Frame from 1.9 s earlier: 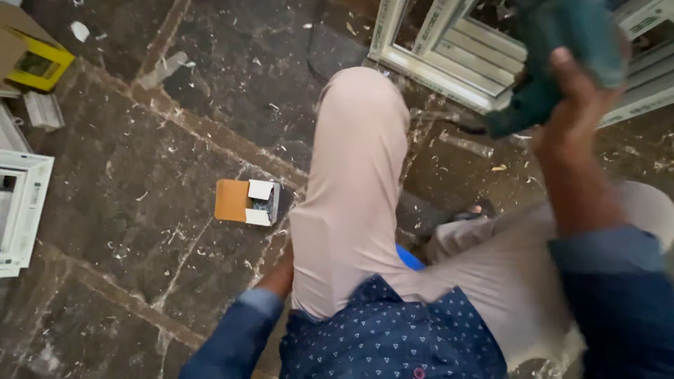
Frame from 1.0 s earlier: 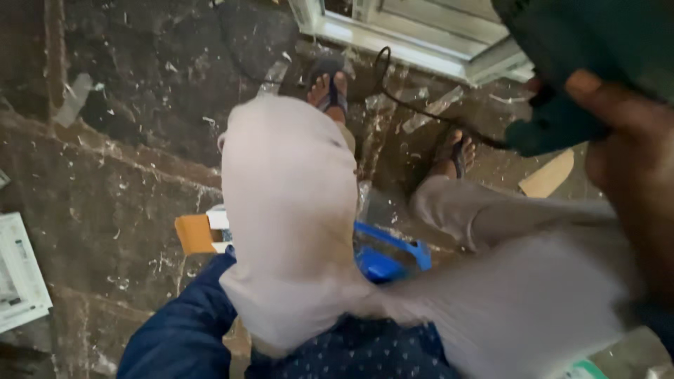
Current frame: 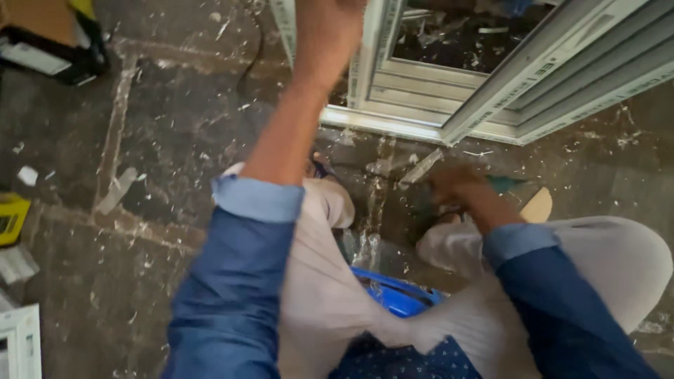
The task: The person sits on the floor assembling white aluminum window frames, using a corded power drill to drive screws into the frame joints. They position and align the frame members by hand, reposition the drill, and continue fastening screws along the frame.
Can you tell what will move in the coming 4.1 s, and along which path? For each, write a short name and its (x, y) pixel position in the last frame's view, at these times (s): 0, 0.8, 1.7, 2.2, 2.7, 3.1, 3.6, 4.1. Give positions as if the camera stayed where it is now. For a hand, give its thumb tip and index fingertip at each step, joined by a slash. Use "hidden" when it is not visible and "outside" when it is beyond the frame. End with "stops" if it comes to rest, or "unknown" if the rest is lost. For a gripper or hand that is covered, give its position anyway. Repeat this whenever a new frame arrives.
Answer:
green corded power drill: (469, 189) (428, 195) stops
white window sash frame: (411, 58) (411, 58) (411, 58) (411, 58) (411, 58) (411, 58) (426, 2) outside
small metal screw: hidden (394, 16) (457, 73) (457, 95) (450, 103) hidden hidden hidden
left hand: outside (394, 17)/(411, 3) (445, 74)/(443, 67) (454, 96)/(455, 87) (653, 268)/outside unknown
right hand: (436, 206)/(427, 189) (411, 194)/(413, 177) (477, 93)/(470, 78) (467, 95)/(459, 95) (458, 97)/(453, 98) (462, 99)/(458, 98) (613, 50)/(602, 60) (629, 43)/(643, 27)

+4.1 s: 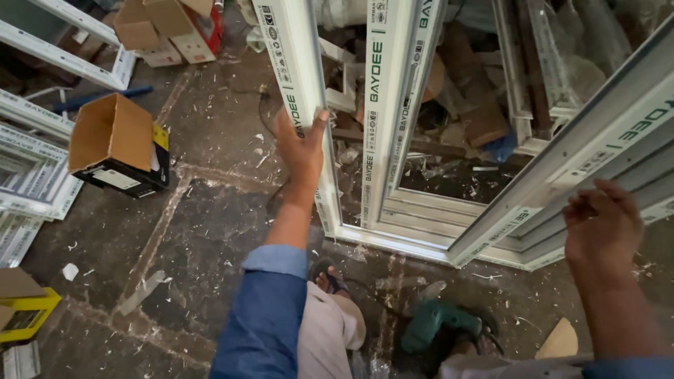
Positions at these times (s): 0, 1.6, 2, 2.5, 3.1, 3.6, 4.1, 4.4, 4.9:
white window sash frame: (427, 132) (427, 139) (415, 166) (317, 181) (280, 171) (236, 135) (275, 110) (291, 102) (303, 107)
left hand: (326, 112)/(296, 103) (293, 119)/(289, 124) (317, 128)/(303, 121) (216, 90)/(196, 99) (446, 219)/(391, 128) (311, 57)/(238, 31) (335, 59)/(302, 58) (344, 52)/(314, 46) (339, 74)/(306, 58)
right hand: (595, 195)/(602, 184) (618, 188)/(578, 201) (611, 187)/(576, 198) (473, 222)/(492, 205) (374, 219)/(386, 203) (430, 216)/(436, 207) (425, 229)/(431, 223) (436, 224)/(439, 220) (460, 201)/(451, 201)

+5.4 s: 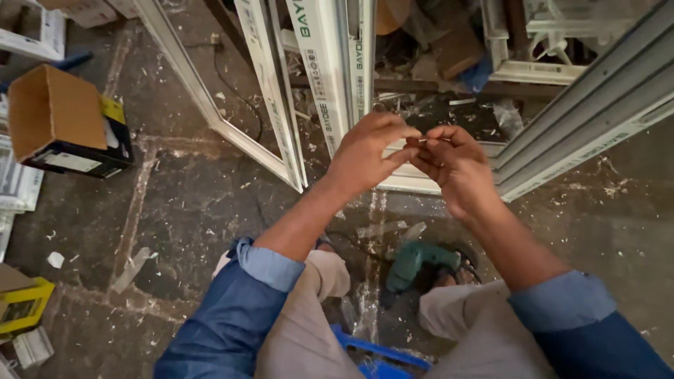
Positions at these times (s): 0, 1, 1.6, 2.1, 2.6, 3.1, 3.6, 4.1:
white multi-track outer window frame: (463, 84) (435, 119) (453, 83) (456, 74) (487, 29) (500, 21) (498, 22) (512, 22)
right hand: (433, 141)/(433, 136) (555, 104)/(561, 88) unknown

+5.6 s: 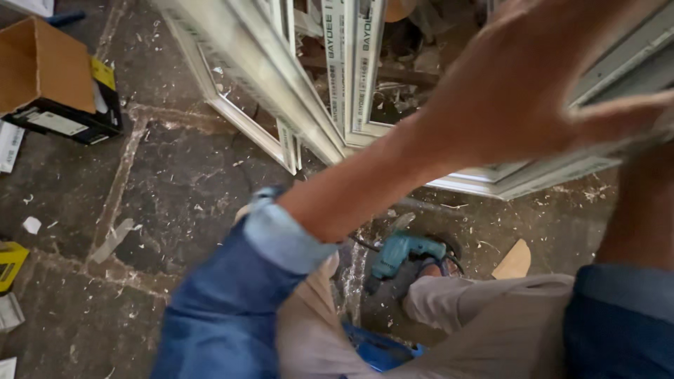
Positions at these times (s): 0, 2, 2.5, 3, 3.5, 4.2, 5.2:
white multi-track outer window frame: (421, 84) (318, 133) (362, 143) (607, 65) (525, 36) (513, 40) (507, 29)
right hand: outside/(652, 64) outside unknown

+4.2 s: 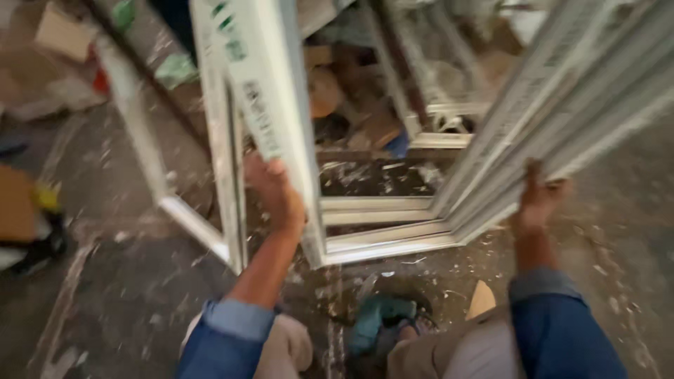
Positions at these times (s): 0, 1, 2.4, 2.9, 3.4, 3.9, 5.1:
white multi-track outer window frame: (411, 126) (405, 118) (410, 126) (399, 128) (396, 164) stops
left hand: (275, 166)/(278, 155) (247, 103)/(252, 110) (250, 123)/(225, 112) (248, 133)/(202, 116) (267, 145)/(234, 121) (265, 145)/(227, 123) (319, 194)/(305, 187)
right hand: (534, 155)/(558, 152) (555, 152)/(554, 174) (553, 152)/(566, 159) (562, 152)/(628, 141) (422, 198)/(422, 187) (418, 232)/(416, 208) (405, 241)/(404, 217)

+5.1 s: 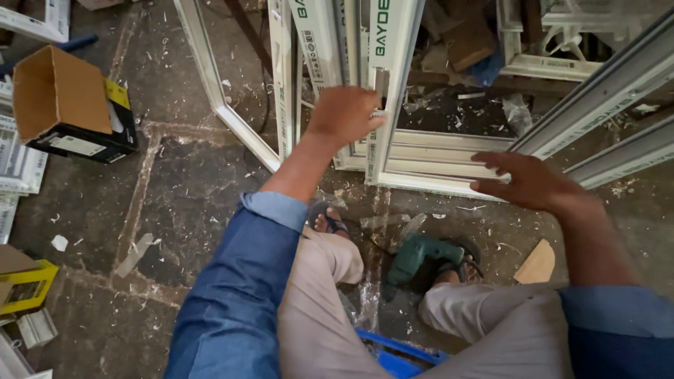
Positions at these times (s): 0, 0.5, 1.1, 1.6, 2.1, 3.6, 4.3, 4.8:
small metal screw: (378, 113) (382, 98) (387, 79) (388, 74) hidden (383, 68) stops
left hand: (382, 120)/(368, 110) (383, 113)/(375, 116) (390, 83)/(394, 84) (390, 77)/(392, 77) (393, 82)/(391, 81) (381, 72)/(386, 72) (394, 75)/(389, 75) (389, 74)/(388, 73)
right hand: (475, 187)/(478, 159) (473, 190)/(473, 160) (469, 193)/(470, 163) (467, 193)/(466, 164) (464, 192)/(465, 164) (464, 194)/(464, 166) stops

